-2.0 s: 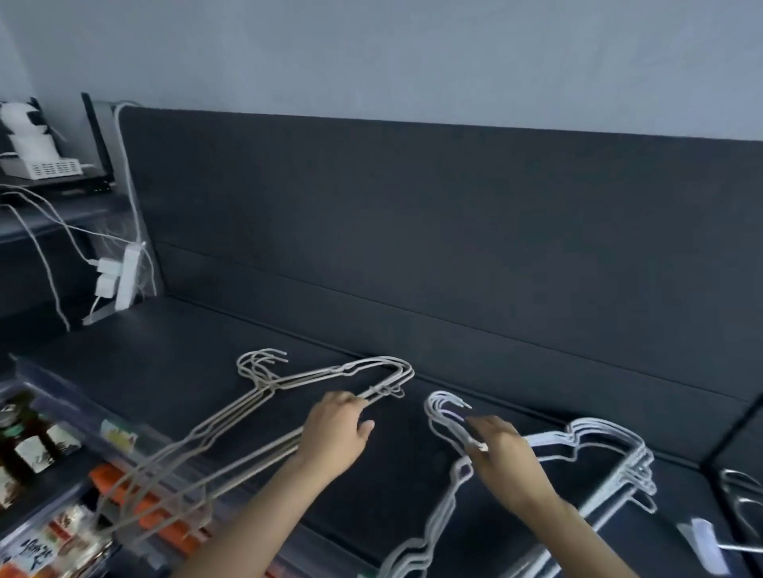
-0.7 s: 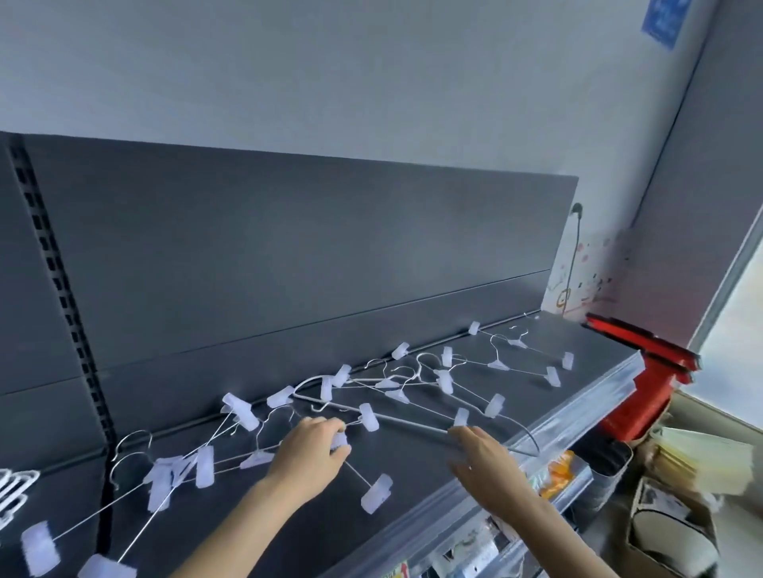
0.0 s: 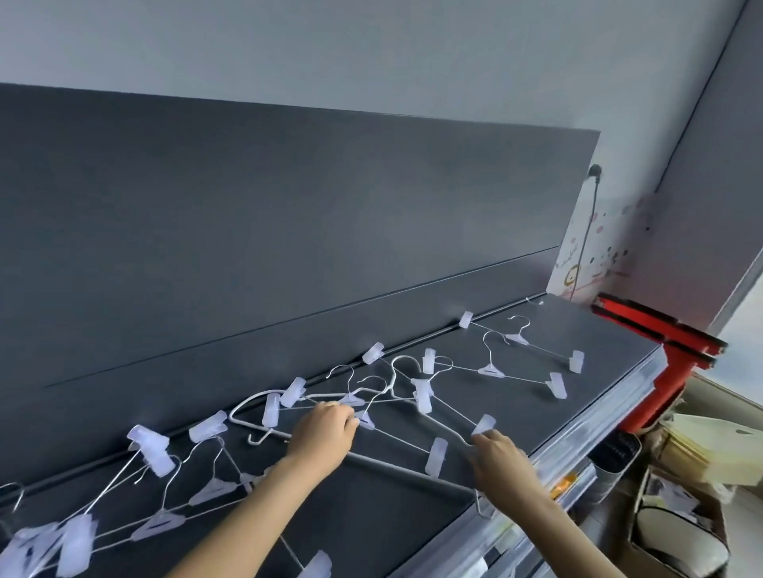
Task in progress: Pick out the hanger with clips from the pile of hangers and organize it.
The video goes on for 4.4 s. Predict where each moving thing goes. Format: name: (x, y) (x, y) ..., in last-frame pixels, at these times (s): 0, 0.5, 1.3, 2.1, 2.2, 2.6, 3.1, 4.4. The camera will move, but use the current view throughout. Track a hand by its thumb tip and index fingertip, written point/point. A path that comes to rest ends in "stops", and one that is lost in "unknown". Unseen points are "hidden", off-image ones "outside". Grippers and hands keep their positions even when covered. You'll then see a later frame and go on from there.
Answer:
single white hanger: (376, 431) (391, 430) (433, 386) (429, 365) (431, 361) (433, 345) (359, 406) outside
pair of clip hangers: (358, 411) (359, 408) (328, 379) (297, 430) (298, 429) (304, 452) (304, 452) hidden
left hand: (348, 411)/(346, 424) (367, 404)/(359, 393) (331, 372)/(335, 361) (305, 419)/(313, 420) (306, 423)/(311, 414) (314, 386)/(303, 379) (309, 473)/(244, 391) unknown
right hand: (474, 447)/(471, 448) (462, 430)/(462, 442) (510, 389)/(506, 389) (501, 372)/(497, 372) (503, 369)/(500, 369) (507, 357)/(503, 356) (431, 384)/(426, 389) outside

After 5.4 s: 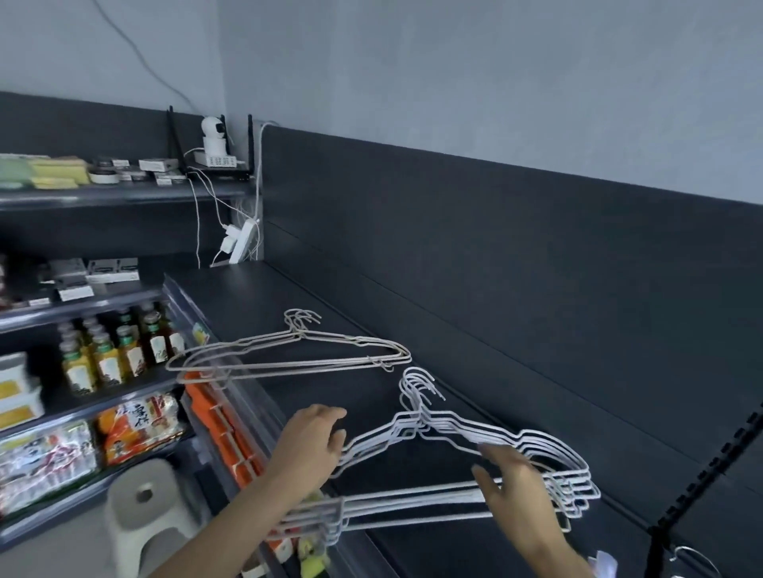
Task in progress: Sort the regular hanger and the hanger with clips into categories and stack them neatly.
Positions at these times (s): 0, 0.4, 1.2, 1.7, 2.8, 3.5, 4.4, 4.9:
stack of beige hangers: (292, 353) (292, 353) (286, 352) (300, 322) (313, 301) (300, 281) (298, 270) (296, 268)
left hand: (344, 419)/(346, 396) (233, 370)/(240, 356) (266, 341)/(267, 327) (275, 298)/(276, 297) (288, 272)/(298, 267) (274, 255)/(285, 254) (280, 251)/(286, 242) (282, 267)/(288, 258)
right hand: (475, 469)/(476, 445) (352, 408)/(363, 389) (310, 337)/(320, 339) (327, 313)/(344, 300) (326, 297)/(348, 306) (318, 275)/(332, 279) (308, 267)/(324, 274) (309, 287)/(326, 290)

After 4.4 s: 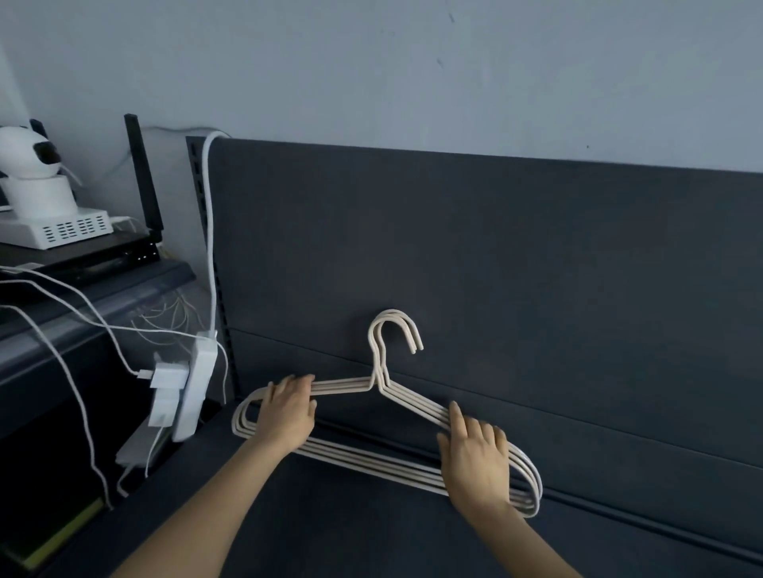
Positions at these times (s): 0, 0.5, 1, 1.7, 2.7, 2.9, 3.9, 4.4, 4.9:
left hand: (313, 394)/(308, 366) (382, 455)/(381, 426) outside outside outside outside outside outside outside
right hand: (443, 435)/(456, 424) (524, 507)/(533, 483) outside outside outside outside outside outside outside

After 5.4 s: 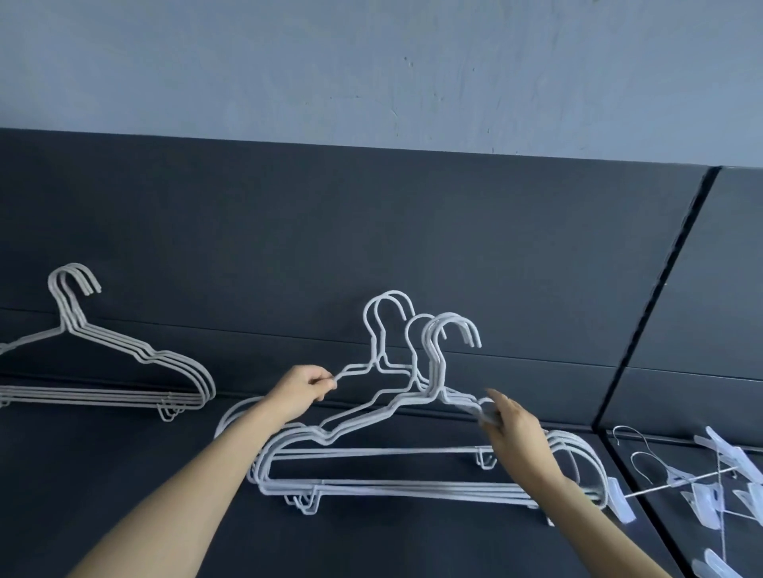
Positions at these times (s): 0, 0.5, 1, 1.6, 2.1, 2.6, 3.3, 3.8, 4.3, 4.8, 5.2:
stack of white hangers: (429, 443) (432, 464) (420, 451) (461, 435) (462, 434) (514, 390) (426, 443) (421, 450) (416, 458) (418, 461) (357, 472)
thin white hanger: (372, 405) (361, 398) (391, 418) (341, 385) (346, 383) (326, 387) (417, 408) hidden hidden hidden hidden
left hand: (335, 382)/(338, 392) (322, 374)/(326, 382) (358, 397)/(366, 405) (286, 365)/(296, 372) (292, 356)/(301, 365) (272, 366)/(283, 372) (358, 382)/(371, 390) (358, 421)/(368, 388) (384, 437)/(360, 405) (352, 438)/(354, 403) (291, 448)/(296, 410)
right hand: (484, 417)/(481, 398) (484, 436)/(486, 432) (473, 429)/(465, 415) (519, 419)/(505, 413) (519, 420)/(509, 409) (558, 368)/(562, 373) (467, 416)/(468, 414) (466, 432)/(467, 414) (439, 453)/(451, 420) (458, 443)/(451, 408) (398, 447)/(393, 413)

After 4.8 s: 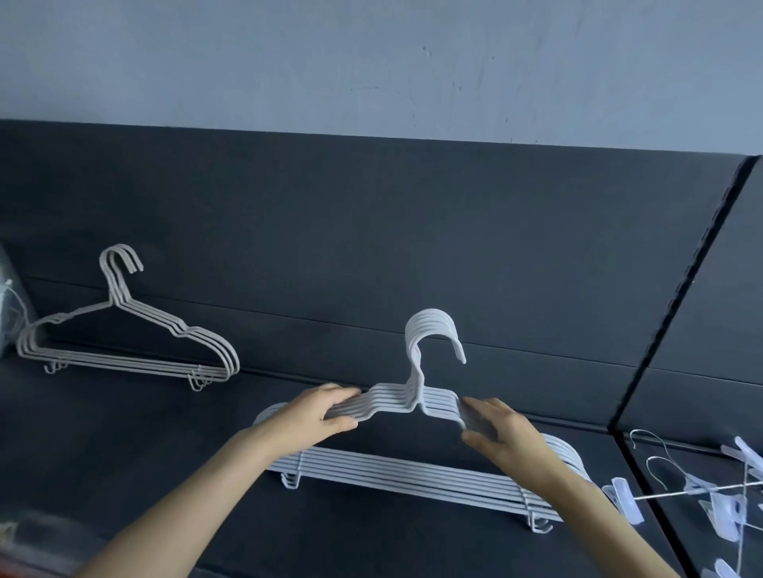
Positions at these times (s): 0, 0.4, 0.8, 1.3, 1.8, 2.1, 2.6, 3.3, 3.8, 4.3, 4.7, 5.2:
stack of white hangers: (417, 441) (358, 447) (155, 404) (79, 344) (92, 344) (55, 334) (58, 344) hidden hidden hidden hidden hidden
left hand: (358, 416)/(362, 384) (300, 420)/(307, 387) (114, 385)/(134, 358) (47, 335)/(66, 314) (62, 329)/(81, 309) (18, 321)/(74, 314) (203, 416)/(223, 411) outside/(541, 556) outside/(759, 564) (689, 498)/(691, 507) (753, 525)/(733, 516) outside/(757, 512)
right hand: (459, 428)/(455, 395) (400, 427)/(398, 396) (208, 389)/(213, 362) (107, 334)/(133, 320) (151, 372)/(146, 335) (149, 368)/(151, 343) (271, 452)/(291, 433) outside outside outside outside outside

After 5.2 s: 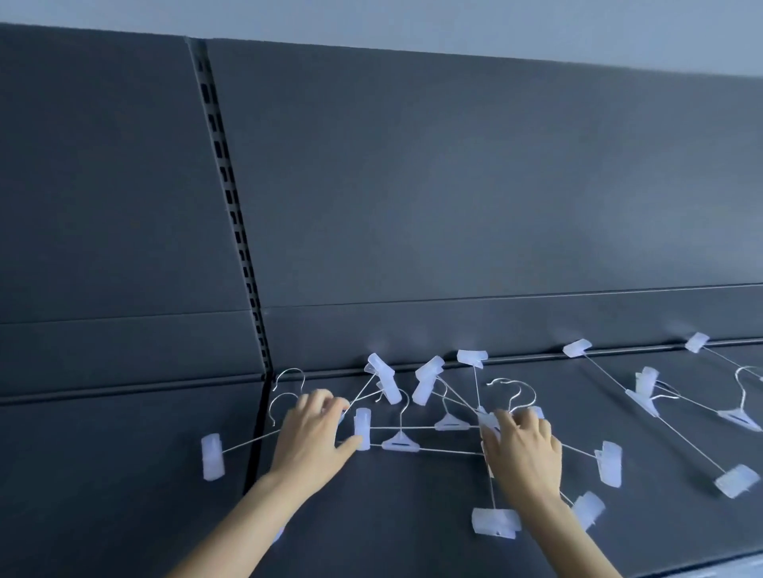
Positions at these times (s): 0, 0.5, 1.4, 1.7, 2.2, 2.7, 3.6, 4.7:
pair of clip hangers: (507, 427) (506, 433) (496, 409) (481, 400) (469, 412) (495, 414) (473, 405) outside
single clip hanger: (325, 429) (325, 429) (325, 429) (325, 429) (311, 419) (309, 398) (301, 402) outside
left hand: (359, 438)/(343, 426) (378, 429)/(372, 424) (324, 405)/(322, 406) (297, 432)/(279, 411) (298, 437)/(282, 454) (272, 413)/(269, 429) (257, 437)/(257, 453) outside
right hand: (487, 424)/(497, 419) (511, 433)/(506, 436) (494, 410)/(494, 394) (480, 408)/(471, 406) (466, 420)/(458, 405) (493, 426)/(489, 410) (477, 419)/(468, 400) outside

